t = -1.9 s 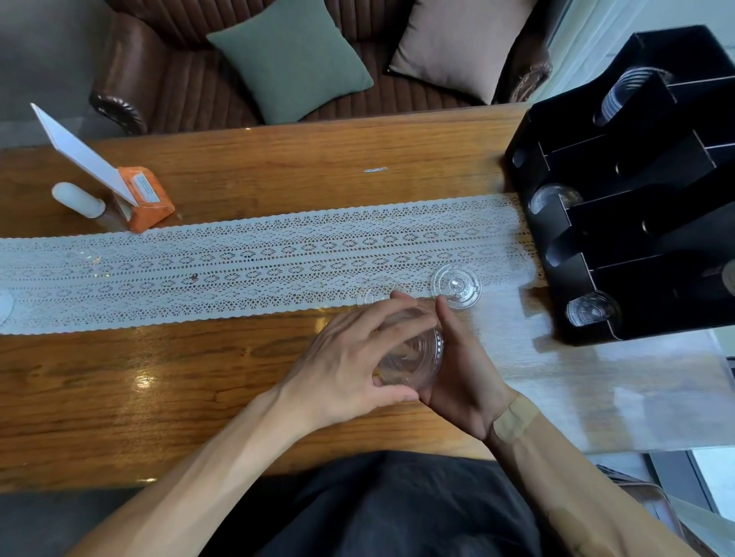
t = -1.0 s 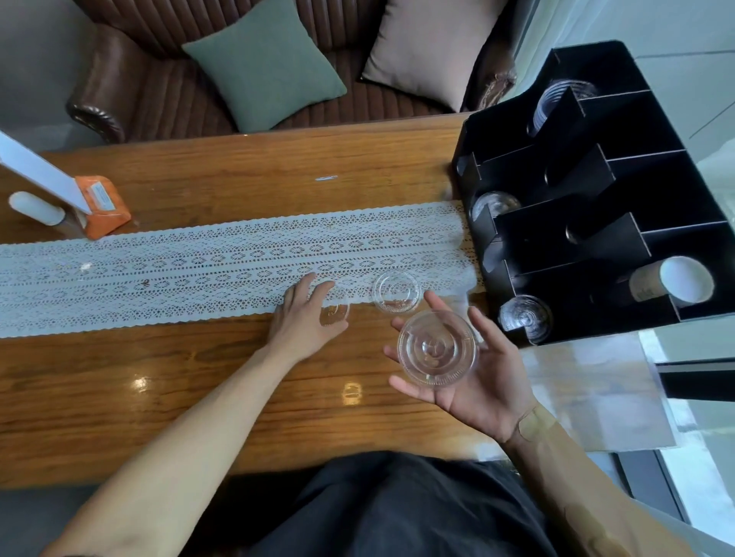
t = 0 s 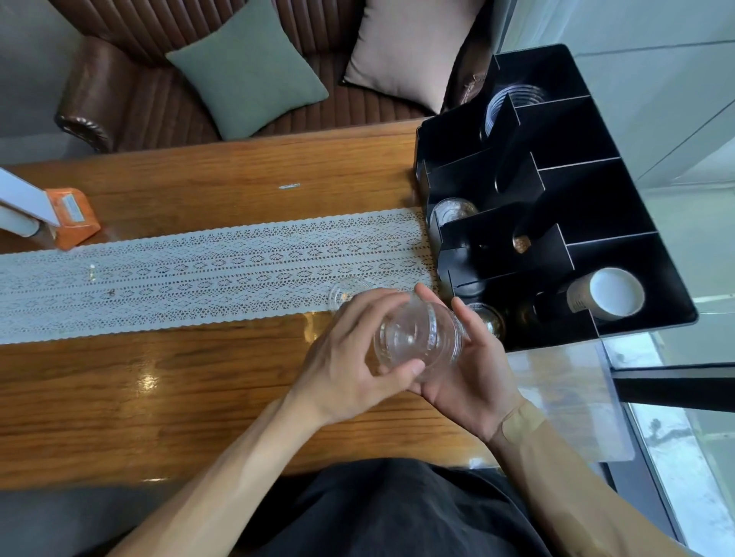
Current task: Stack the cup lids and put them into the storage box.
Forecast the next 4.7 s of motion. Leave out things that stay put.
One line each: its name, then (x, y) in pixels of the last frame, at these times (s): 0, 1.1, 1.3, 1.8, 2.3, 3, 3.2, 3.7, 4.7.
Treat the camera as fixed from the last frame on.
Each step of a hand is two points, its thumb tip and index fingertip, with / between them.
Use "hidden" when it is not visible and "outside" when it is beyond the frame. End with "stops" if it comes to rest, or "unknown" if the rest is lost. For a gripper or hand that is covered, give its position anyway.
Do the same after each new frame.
stack of clear plastic cup lids: (430, 339) (394, 370) (389, 373) (383, 372) (434, 357) (434, 357) (428, 359) (424, 354) (412, 360)
clear plastic cup lid: (351, 297) (351, 297) (351, 297) (351, 297) (351, 297) (345, 317) (342, 322) (400, 347) hidden
left hand: (418, 362)/(408, 300) (379, 401)/(415, 349) (372, 406)/(406, 350) (352, 401)/(413, 351) (355, 342)/(365, 289) (344, 341)/(357, 301) (342, 346)/(354, 302) (392, 389)/(421, 317) (418, 402)/(417, 337)
right hand: (441, 299)/(407, 289) (419, 309)/(371, 313) (416, 313)/(367, 319) (399, 317)/(354, 321) (452, 323)/(419, 312) (452, 322)/(419, 312) (447, 323)/(415, 312) (446, 314)/(411, 302) (426, 322)/(408, 295)

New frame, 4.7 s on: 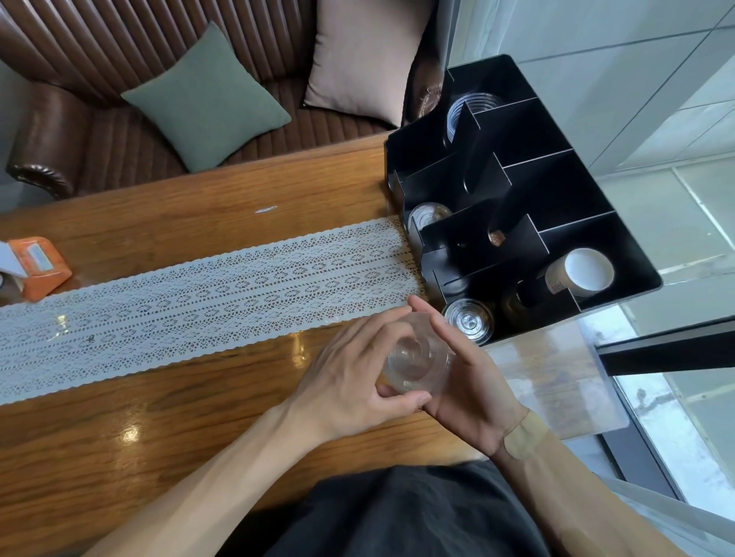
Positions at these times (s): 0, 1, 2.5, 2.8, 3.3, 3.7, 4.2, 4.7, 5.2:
stack of clear plastic cup lids: (415, 357) (491, 359) (485, 313) (480, 317) (472, 324) (472, 325) (476, 319) stops
left hand: (427, 397)/(417, 335) (497, 403)/(489, 352) (458, 328)/(490, 304) (453, 320)/(495, 312) (458, 321)/(490, 323) (461, 327)/(481, 330) (463, 316)/(478, 311) (454, 317)/(486, 317) (459, 317)/(489, 317)
right hand: (424, 318)/(402, 297) (513, 295)/(451, 333) (561, 261)/(565, 220) stops

